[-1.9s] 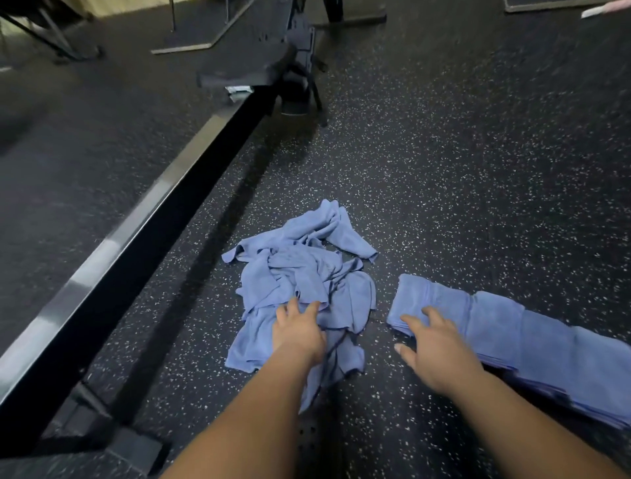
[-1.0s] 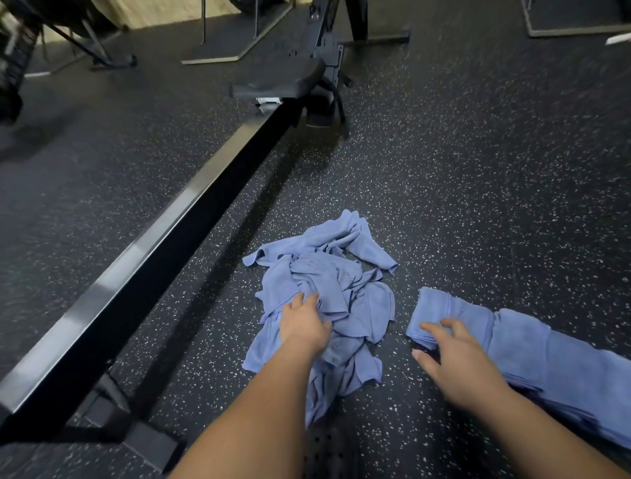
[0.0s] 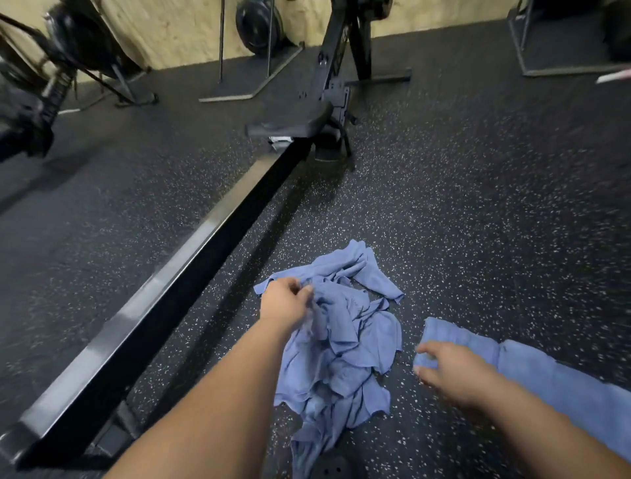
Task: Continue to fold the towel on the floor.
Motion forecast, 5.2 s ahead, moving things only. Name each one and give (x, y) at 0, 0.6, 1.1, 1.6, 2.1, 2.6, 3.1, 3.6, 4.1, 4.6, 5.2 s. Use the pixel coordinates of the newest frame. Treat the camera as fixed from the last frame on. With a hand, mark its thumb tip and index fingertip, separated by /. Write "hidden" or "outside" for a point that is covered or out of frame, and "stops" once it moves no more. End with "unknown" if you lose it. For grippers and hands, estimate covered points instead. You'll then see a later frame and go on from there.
blue microfiber towel: (301, 351) outside hidden outside outside outside outside outside outside outside outside
left hand: (309, 287)/(304, 301) (502, 279)/(541, 271) outside outside (589, 283)/(583, 285) outside outside outside (502, 222)/(516, 225) outside outside
right hand: (413, 365)/(414, 346) (572, 377)/(582, 398) unknown

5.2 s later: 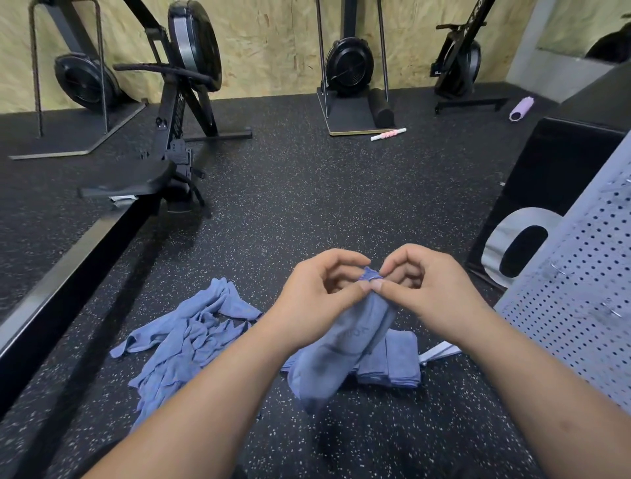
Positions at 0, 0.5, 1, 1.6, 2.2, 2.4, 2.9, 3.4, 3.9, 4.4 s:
blue microfiber towel: (340, 344) (373, 362) (356, 340) (342, 320) (343, 292) (364, 290) (367, 286) (388, 287) (388, 282) (376, 322)
left hand: (362, 285)/(363, 265) (357, 291)/(364, 277) (353, 287)/(352, 286) (273, 234)/(278, 233) (257, 230)/(261, 227) (277, 239)/(278, 234) (275, 246)/(277, 249) (258, 252)/(259, 258) (280, 232)/(289, 235) (324, 270)/(320, 271)
right hand: (374, 288)/(383, 279) (378, 293)/(377, 297) (377, 303)/(375, 295) (415, 312)/(413, 311) (447, 267)/(452, 273) (466, 255)/(470, 242) (475, 244)/(485, 228) (485, 225)/(489, 246) (500, 219)/(489, 236) (415, 253)/(415, 264)

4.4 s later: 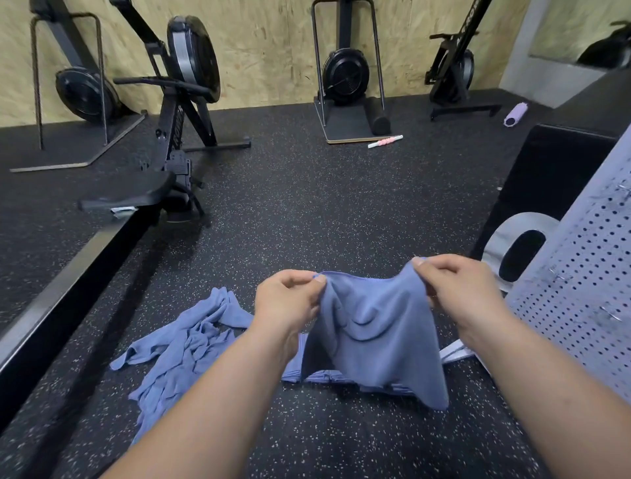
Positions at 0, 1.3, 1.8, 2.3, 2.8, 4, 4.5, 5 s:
blue microfiber towel: (377, 331) (358, 331) (388, 309) (365, 312) (366, 322) (347, 292) (384, 355) (361, 337)
left hand: (324, 279)/(320, 281) (334, 292)/(347, 277) (340, 297)/(346, 274) (336, 283)/(336, 277) (346, 288)/(339, 259) (247, 254)/(252, 267) (374, 295)/(385, 283) (364, 274)/(349, 306)
right hand: (414, 261)/(414, 271) (373, 284)/(375, 286) (399, 267)/(395, 260) (421, 274)/(420, 278) (381, 283)/(376, 283) (418, 250)/(428, 265) (378, 289)/(390, 290) (390, 289)/(389, 284)

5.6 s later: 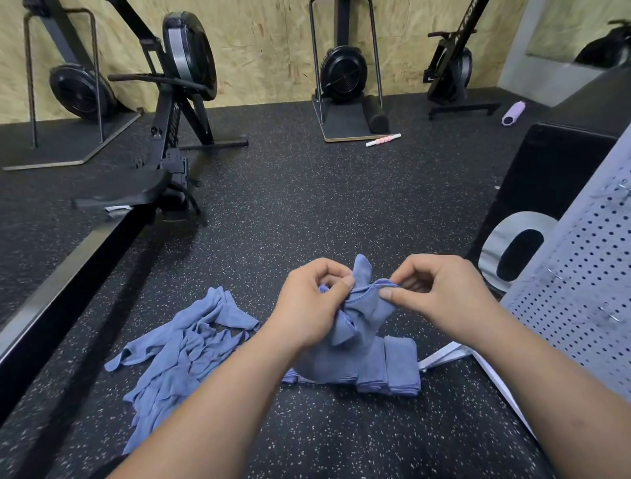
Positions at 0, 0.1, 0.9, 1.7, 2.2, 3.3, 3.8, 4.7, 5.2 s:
blue microfiber towel: (350, 326) (354, 327) (368, 286) (377, 276) (376, 276) (380, 268) (390, 263) (366, 291) (361, 286)
left hand: (348, 280)/(351, 281) (353, 284)/(360, 279) (287, 229)/(285, 257) (278, 228)/(273, 236) (268, 244)/(262, 224) (285, 245)/(291, 245) (297, 255)/(297, 247) (358, 298)/(352, 289) (349, 286)/(334, 279)
right hand: (382, 296)/(392, 292) (381, 297)/(392, 291) (450, 251)/(450, 239) (477, 220)/(483, 224) (458, 244)/(461, 231) (460, 243)/(458, 232) (477, 235)/(474, 245) (377, 292)/(377, 277) (384, 276)/(382, 258)

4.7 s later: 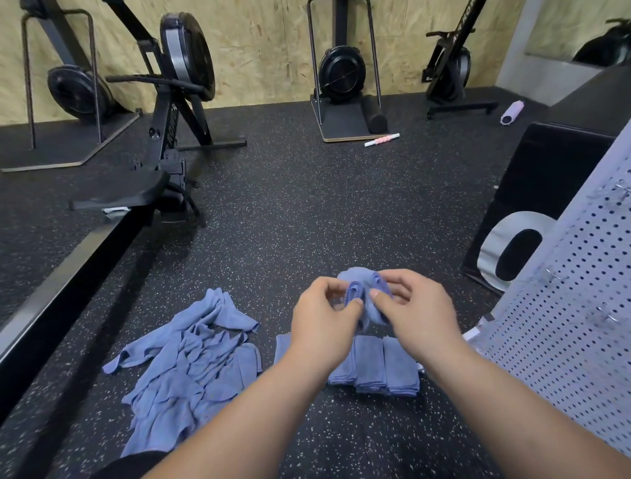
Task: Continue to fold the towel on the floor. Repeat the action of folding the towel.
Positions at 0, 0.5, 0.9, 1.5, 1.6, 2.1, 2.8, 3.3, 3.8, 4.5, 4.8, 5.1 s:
blue microfiber towel: (363, 292) (358, 287) (370, 307) (351, 339) (341, 342) (318, 373) (313, 349) stops
blue microfiber towel: (163, 415) (163, 415) (163, 415) (163, 415) (163, 415) (163, 415) (163, 415) (163, 415) (163, 415) (147, 419) (159, 405) (159, 415)
left hand: (355, 299)/(349, 291) (346, 287)/(331, 280) (352, 277)/(350, 302) (341, 341)/(328, 304) (326, 343)/(324, 312) (308, 388)/(310, 358) (301, 366)/(309, 339) (309, 364)/(309, 338) (246, 391)/(239, 373) (178, 407)/(169, 393) (151, 409)/(163, 401) (161, 374)/(161, 373)
right hand: (374, 294)/(374, 279) (381, 277)/(379, 259) (372, 291)/(375, 250) (362, 325)/(356, 307) (352, 339)/(347, 312) (327, 381)/(321, 356) (318, 359)/(318, 337) (321, 362)/(317, 337) (293, 366)/(291, 342) (256, 382)/(256, 357) (246, 388)/(247, 363) (230, 391)/(230, 370)

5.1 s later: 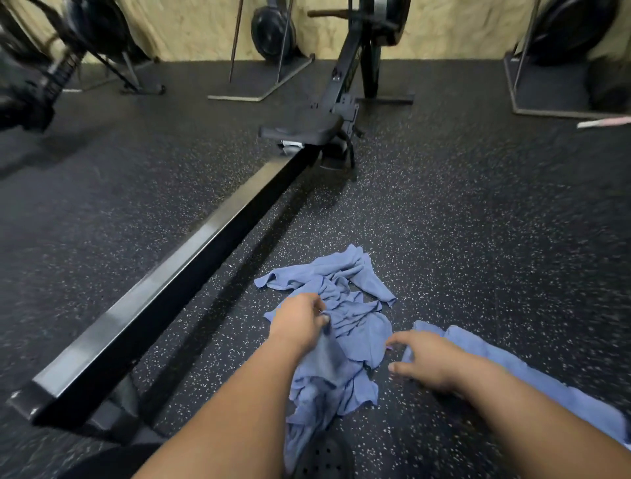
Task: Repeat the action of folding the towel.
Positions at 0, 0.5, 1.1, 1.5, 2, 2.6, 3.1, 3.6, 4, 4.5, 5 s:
blue microfiber towel: (317, 354) (384, 404) outside outside outside outside outside outside outside outside outside
left hand: (322, 315)/(322, 314) (432, 306)/(430, 314) outside outside outside outside (577, 218)/(583, 230) outside (602, 243)/(605, 249) outside (574, 231)/(579, 240)
right hand: (390, 367)/(387, 342) (447, 359)/(433, 305) outside outside outside outside outside outside outside outside outside

